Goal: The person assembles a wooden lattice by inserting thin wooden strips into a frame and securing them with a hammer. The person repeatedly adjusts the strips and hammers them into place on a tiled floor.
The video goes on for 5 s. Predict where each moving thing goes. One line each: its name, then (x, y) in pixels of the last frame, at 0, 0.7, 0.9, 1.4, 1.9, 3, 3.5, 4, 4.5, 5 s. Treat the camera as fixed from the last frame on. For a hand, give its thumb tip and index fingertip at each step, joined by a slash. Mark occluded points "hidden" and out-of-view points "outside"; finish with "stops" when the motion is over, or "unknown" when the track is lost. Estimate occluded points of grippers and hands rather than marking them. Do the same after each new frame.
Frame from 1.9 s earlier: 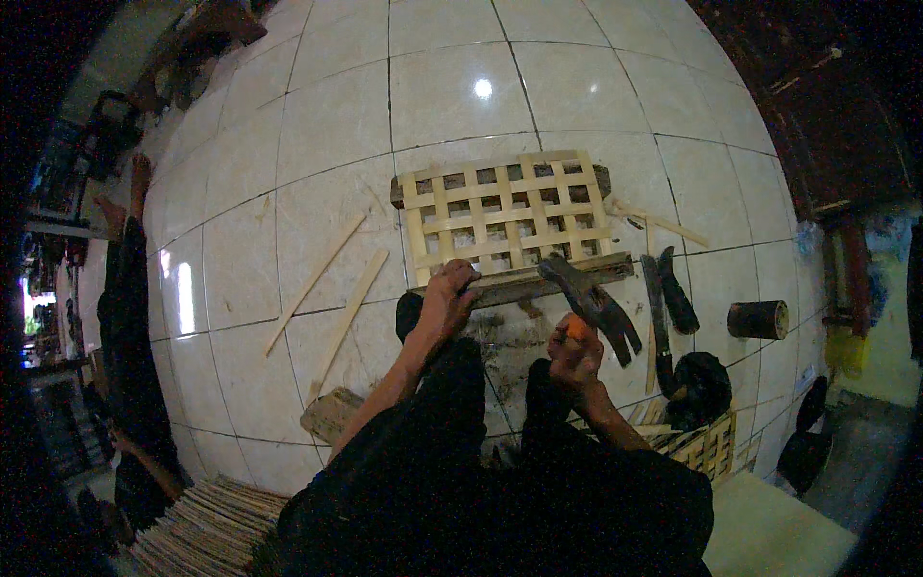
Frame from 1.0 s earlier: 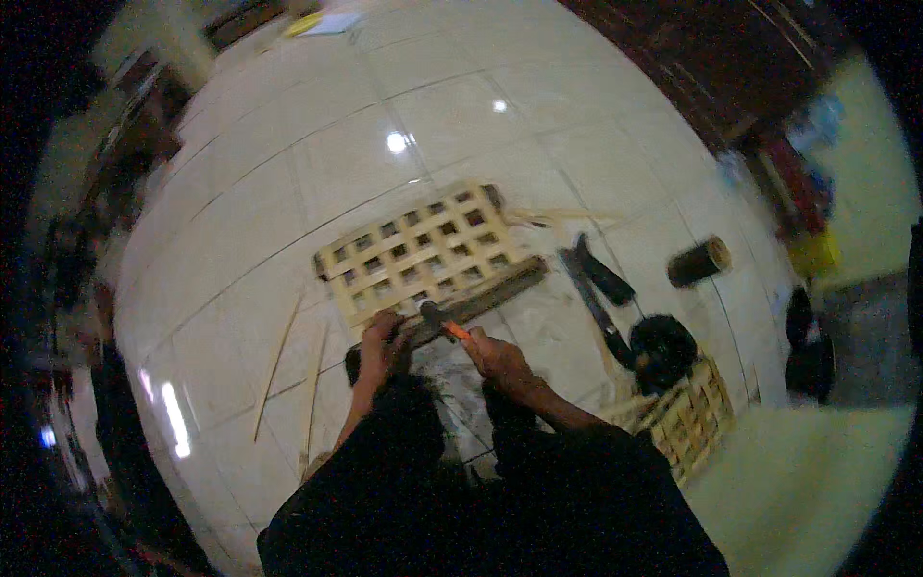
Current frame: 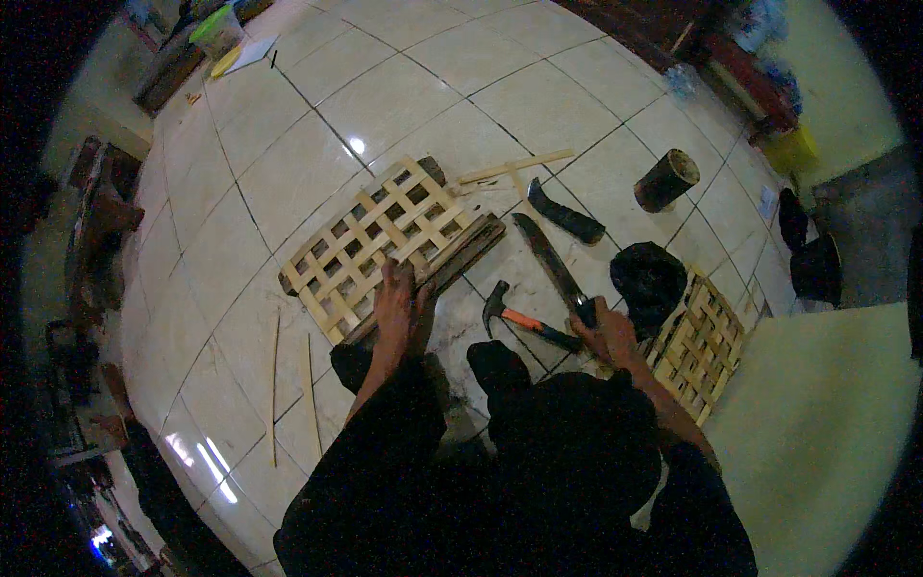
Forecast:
woven bamboo lattice panel: (384, 250) (380, 252) (382, 252) (386, 241) (223, 198) (378, 266) (374, 274) stops
claw hammer with orange and black handle: (524, 322) (524, 322) (524, 322) (524, 322) (524, 322) (531, 329) (396, 169) (381, 147) (399, 161) (395, 192)
long dark machete: (560, 274) (508, 298) (509, 295) (493, 310) (560, 295) (550, 295) stops
left hand: (425, 288)/(411, 268) (429, 279)/(413, 278) (430, 281)/(415, 278) (418, 271)/(406, 257) (199, 209)/(206, 209) (367, 230)/(346, 205) (383, 235)/(352, 217) (385, 234)/(354, 215) unknown
right hand: (576, 323)/(596, 306) (541, 350)/(561, 331) (535, 351)/(550, 327) (530, 357)/(540, 332) (569, 339)/(580, 314) (567, 361)/(570, 348) (464, 192)/(477, 193) (445, 161)/(460, 163) (459, 181)/(471, 181) (460, 206)/(467, 194)

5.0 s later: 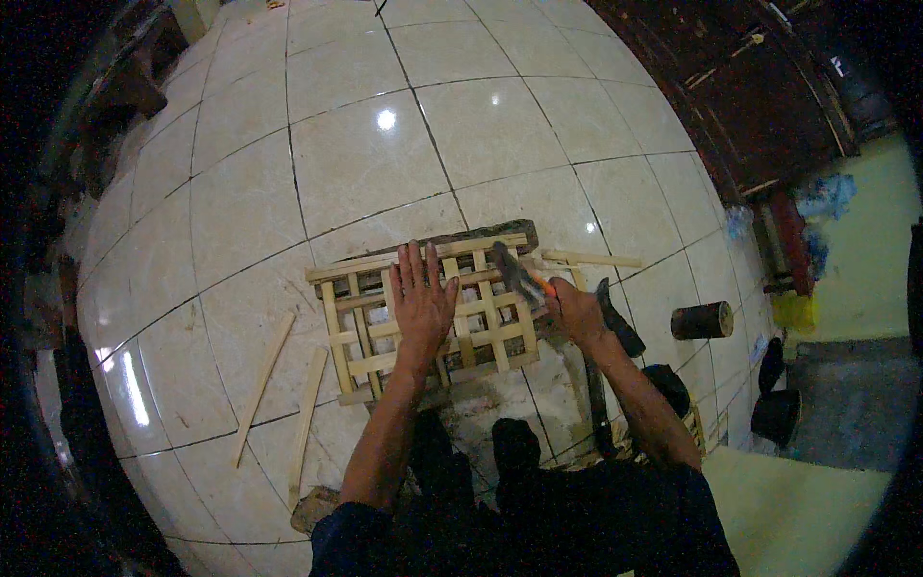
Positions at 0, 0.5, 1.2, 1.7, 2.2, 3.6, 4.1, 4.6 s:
claw hammer with orange and black handle: (537, 283) (557, 249) (546, 260) (548, 248) (505, 267) (494, 268) (420, 236) (414, 204)
left hand: (455, 281)/(432, 246) (454, 280)/(430, 244) (455, 279)/(430, 244) (453, 278)/(428, 244) (450, 284)/(421, 248) (430, 292)/(399, 256) (392, 296)/(367, 263) (394, 293)/(372, 261)
right hand: (548, 290)/(555, 279) (557, 276)/(564, 267) (556, 272)/(556, 279) (553, 266)/(556, 270) (513, 291)/(522, 288) (500, 287)/(506, 294) (442, 245)/(450, 250) (435, 231)/(445, 236)

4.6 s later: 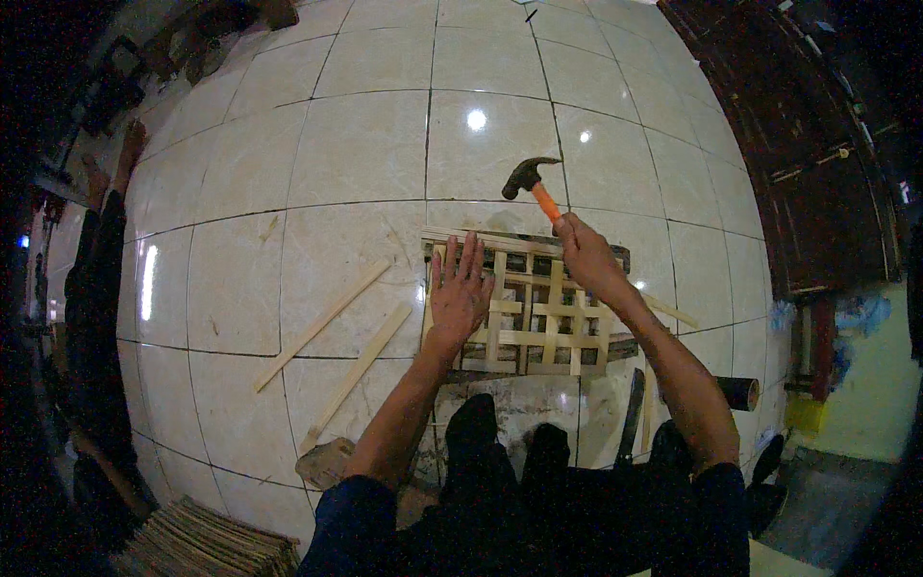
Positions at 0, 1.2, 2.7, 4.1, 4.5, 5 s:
claw hammer with orange and black handle: (547, 203) (542, 255) (548, 231) (487, 269) (501, 234) (492, 247)
left hand: (491, 278)/(481, 241) (489, 278)/(480, 243) (436, 234)/(429, 212) (434, 236)/(435, 228) stops
right hand: (558, 233)/(559, 241) (555, 269)/(563, 266) (566, 255)/(570, 257) (493, 282)/(500, 271) (499, 263)/(507, 265) (493, 271)/(498, 275)

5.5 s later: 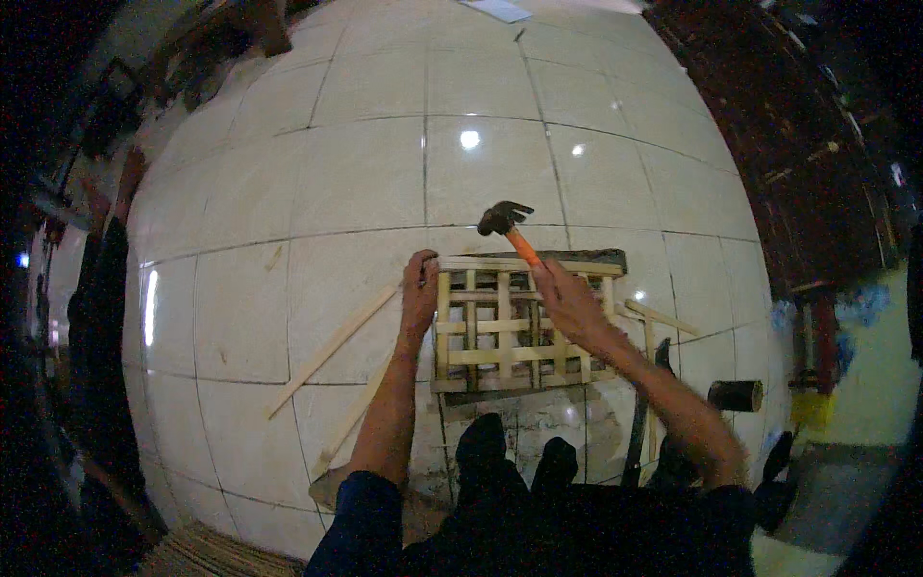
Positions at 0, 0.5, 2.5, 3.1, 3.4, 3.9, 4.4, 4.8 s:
woven bamboo lattice panel: (522, 326) (516, 324) (683, 321) (678, 309) (688, 322) (652, 298) (650, 306) (652, 298)
claw hammer with orange and black handle: (525, 250) (620, 444) hidden hidden hidden hidden hidden hidden
left hand: (438, 263)/(438, 254) (421, 265)/(411, 256) (593, 404)/(582, 381) (582, 393)/(579, 370) (575, 399)/(573, 377) (584, 390)/(575, 374) (570, 395)/(566, 374) (568, 386)/(569, 371)
right hand: (542, 277)/(547, 282) (629, 458)/(636, 453) (643, 362)/(637, 357) (644, 353)/(644, 349) (671, 355)/(660, 360) (661, 376)/(646, 371) (672, 370)/(657, 367) (605, 379)/(603, 369)

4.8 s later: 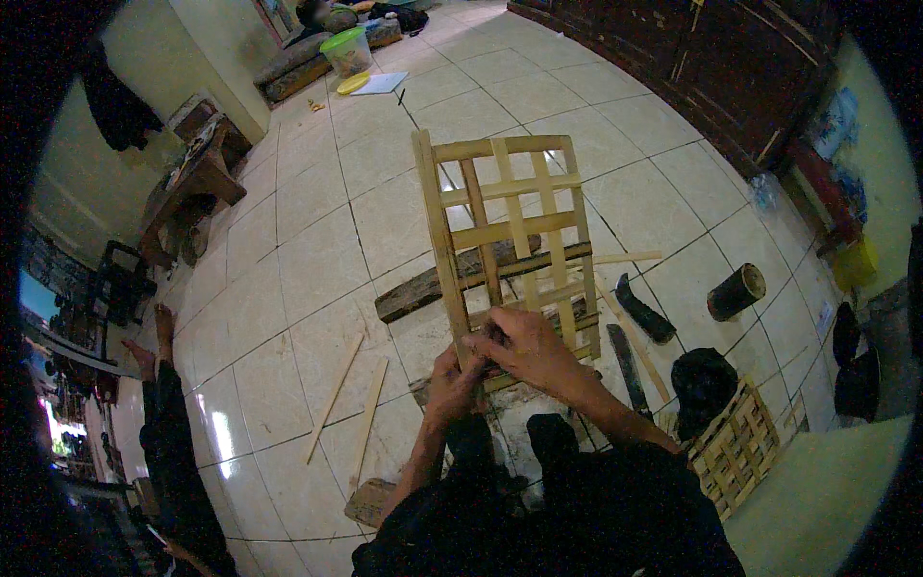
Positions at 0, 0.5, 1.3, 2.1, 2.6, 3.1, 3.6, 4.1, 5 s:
woven bamboo lattice panel: (512, 251) (508, 251) (522, 254) (508, 252) (515, 268) (540, 270) (538, 272) (519, 275) (513, 276)
left hand: (480, 354)/(485, 343) (485, 357)/(483, 341) (490, 363)/(490, 344) (481, 363)/(480, 354) (488, 364)/(489, 350) (497, 374)/(499, 359) (498, 375)/(499, 360) (486, 371)/(489, 365) (485, 370)/(484, 358)
right hand: (475, 332)/(488, 328) (509, 291)/(509, 300) (513, 279)/(518, 262) (464, 351)/(476, 342) (522, 290)/(525, 272) (483, 307)/(493, 296) (486, 309)/(502, 307) (494, 319)/(497, 313) (582, 267)/(601, 248)

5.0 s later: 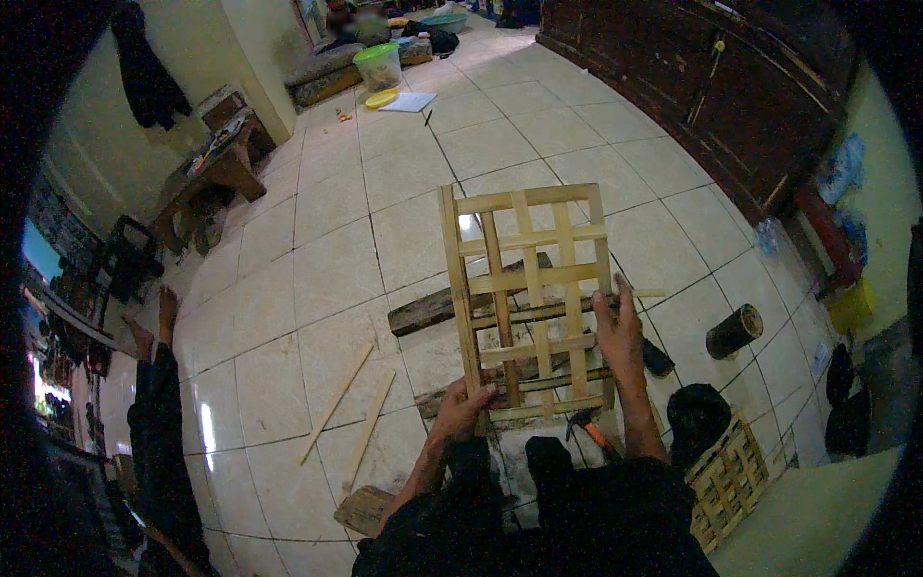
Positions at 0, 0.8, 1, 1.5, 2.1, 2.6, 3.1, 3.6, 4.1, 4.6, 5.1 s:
woven bamboo lattice panel: (531, 299) (525, 310) (522, 309) (519, 314) (514, 314) (387, 252) (461, 329) (464, 338) (460, 339) (456, 339) (464, 337)
left hand: (495, 385)/(494, 374) (446, 282)/(463, 286) (441, 284)/(455, 287) (423, 283)/(446, 276) (420, 273)/(434, 275) (345, 174)/(347, 169) (517, 368)/(524, 340) (527, 379)/(526, 360) (516, 371)/(514, 359) (515, 372)/(514, 358) (528, 373)/(526, 348)
right hand: (596, 296)/(615, 279) (602, 301)/(597, 311) (599, 300)/(596, 313) (595, 301)/(594, 313) (592, 306)/(588, 316) (606, 335)/(600, 336) (614, 403)/(613, 403) (617, 425)/(619, 422) (613, 432)/(615, 428) (701, 421)/(708, 417) (711, 413)/(718, 412)

